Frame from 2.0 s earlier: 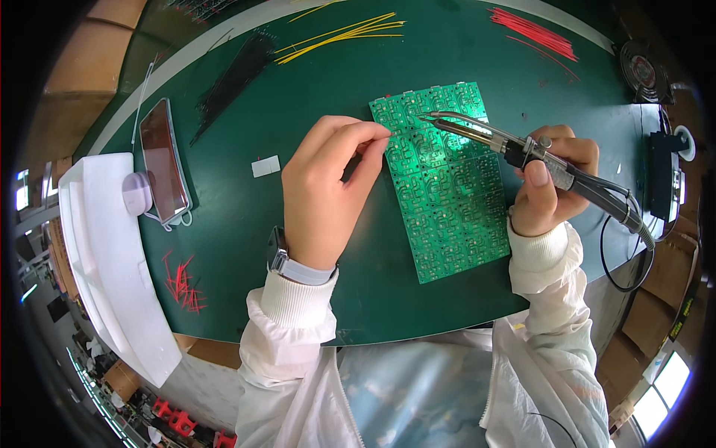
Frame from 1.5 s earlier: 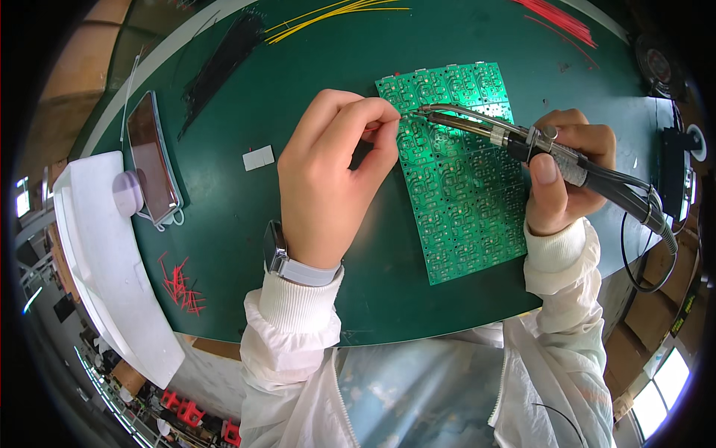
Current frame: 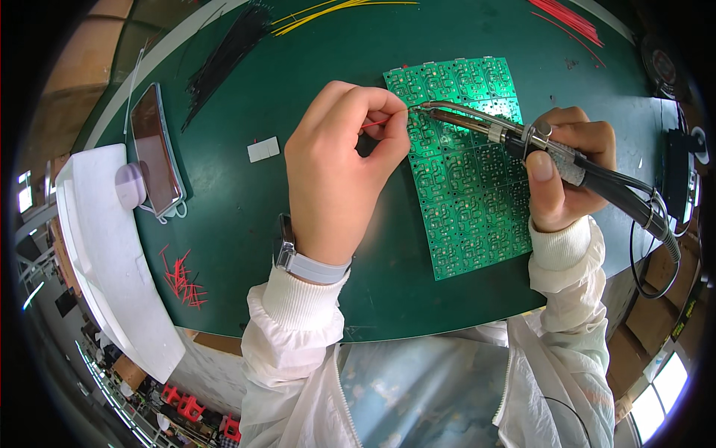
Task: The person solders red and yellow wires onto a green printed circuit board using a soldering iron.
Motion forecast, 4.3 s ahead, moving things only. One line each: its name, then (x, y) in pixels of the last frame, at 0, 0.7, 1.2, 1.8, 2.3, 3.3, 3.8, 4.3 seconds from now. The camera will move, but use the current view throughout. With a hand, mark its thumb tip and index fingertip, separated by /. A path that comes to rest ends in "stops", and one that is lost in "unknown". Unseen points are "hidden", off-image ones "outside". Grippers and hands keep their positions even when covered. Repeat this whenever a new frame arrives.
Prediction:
soldering iron with solder feed tube: (530, 143) (535, 151) (545, 145) (567, 123) (571, 149) (542, 179) (541, 182) (539, 191)
short red wire: hidden hidden hidden (194, 244) (222, 223) (408, 147) stops
right hand: (521, 158)/(553, 130) (524, 161)/(559, 135) (543, 152)/(565, 131) (569, 123)/(579, 121) (572, 150)/(585, 152) (538, 187)/(562, 166) (531, 189)/(561, 170) (527, 201)/(561, 176)

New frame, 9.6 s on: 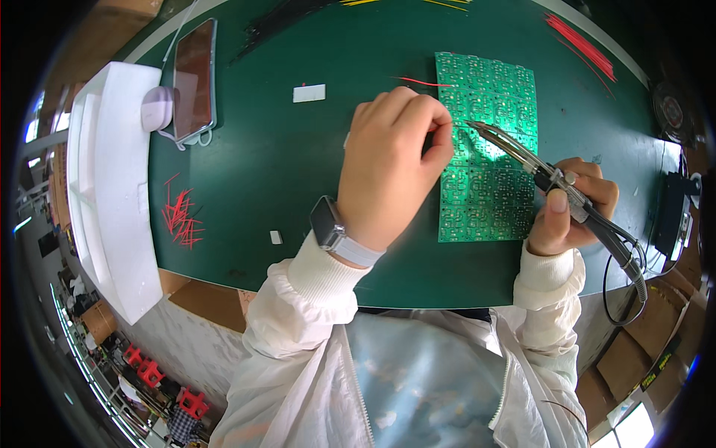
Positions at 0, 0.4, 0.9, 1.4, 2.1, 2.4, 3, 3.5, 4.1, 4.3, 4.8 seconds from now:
soldering iron with solder feed tube: (556, 185) (556, 182) (561, 186) (561, 189) (548, 220) (542, 220) (537, 220) (533, 219) (543, 224) stops
short red wire: hidden (186, 191) (188, 185) (193, 164) (439, 163) stops
left hand: (438, 129)/(440, 122) (187, 191)/(184, 184) (186, 183)/(183, 181) (190, 161)/(189, 160) (426, 164)/(433, 156) (428, 162)/(436, 154) (424, 160)/(436, 154) (422, 161)/(436, 156) (431, 167)/(440, 161) (428, 164)/(439, 158) (421, 164)/(416, 155)
right hand: (548, 191)/(575, 178) (557, 191)/(577, 177) (563, 193)/(580, 183) (563, 197)/(581, 185) (541, 228)/(570, 214) (532, 228)/(564, 215) unknown

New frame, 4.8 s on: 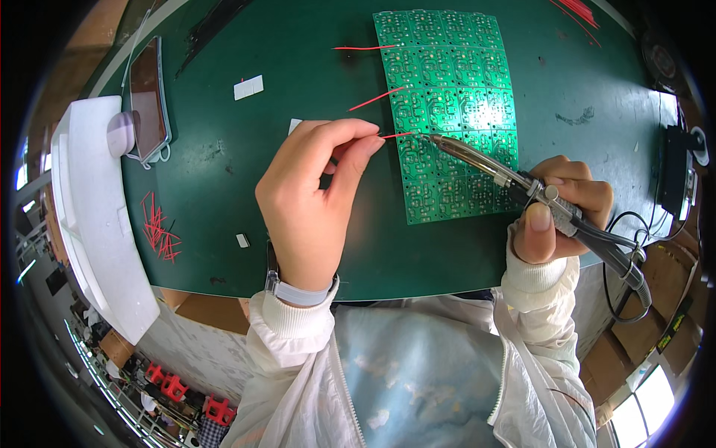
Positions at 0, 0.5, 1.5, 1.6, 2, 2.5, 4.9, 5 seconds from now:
soldering iron with solder feed tube: (536, 195) (540, 214) (525, 230) (524, 230) (519, 232) (515, 237) (589, 60) (610, 72)
short red wire: (388, 137) (381, 150) stops
short red wire: hidden (351, 180) (400, 185) (399, 185) (398, 185) (397, 186) (389, 193) (389, 193)
left hand: (372, 142)/(363, 133) (344, 187)/(342, 175) (392, 183)/(390, 176) (391, 183)/(389, 176) (389, 182)/(386, 178) (389, 183)/(387, 177) outside outside
right hand: (523, 210)/(564, 190) (527, 230)/(566, 209) (514, 242)/(550, 220) (514, 243)/(550, 220) (507, 247)/(547, 226) (499, 255)/(542, 229) (598, 56)/(601, 69) (622, 65)/(612, 74)

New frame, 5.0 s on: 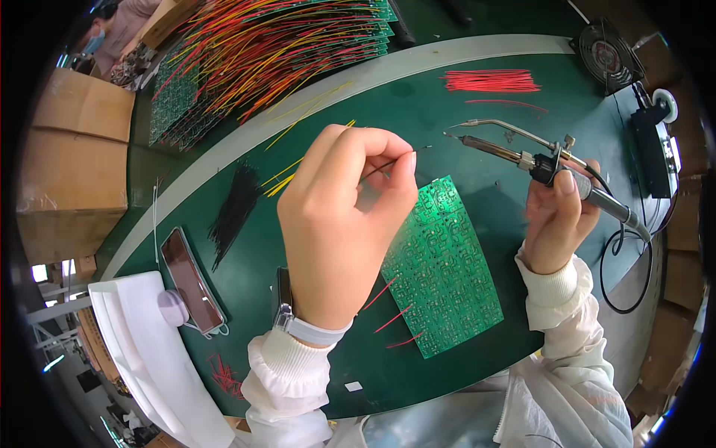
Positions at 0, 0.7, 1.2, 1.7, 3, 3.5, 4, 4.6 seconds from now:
soldering iron with solder feed tube: (555, 174) (553, 198) (552, 199) (547, 202) (551, 198) stops
thin black wire: (388, 165) (421, 169) (422, 170) (413, 163) hidden (420, 176) (420, 174) (408, 166)
left hand: (400, 169)/(394, 157) (404, 174)/(406, 172) (406, 183)/(409, 174) (394, 179)/(398, 169) unknown
right hand: (563, 166)/(559, 167) (570, 197)/(567, 192) (567, 199)/(570, 196) (556, 204)/(565, 198) (568, 197)/(560, 192) stops

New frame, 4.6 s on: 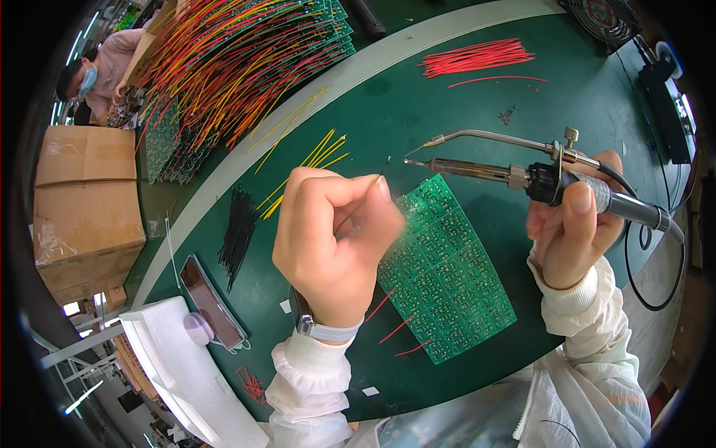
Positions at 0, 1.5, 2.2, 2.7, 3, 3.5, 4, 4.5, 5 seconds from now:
soldering iron with solder feed tube: (555, 186) (561, 178) (563, 178) (563, 194) (567, 181) (570, 167) (566, 165) (556, 168) (549, 169)
thin black wire: (383, 175) hidden (397, 182) (390, 176) (355, 164) (333, 213) (321, 242) (327, 231) (324, 190)
right hand: (577, 186)/(566, 173) (584, 165)/(565, 169) (588, 170)/(566, 168) (580, 208)/(581, 178) (592, 190)/(589, 166) (582, 173)/(578, 150) (580, 169)/(576, 146) (579, 167)/(566, 146) (573, 178)/(560, 153)

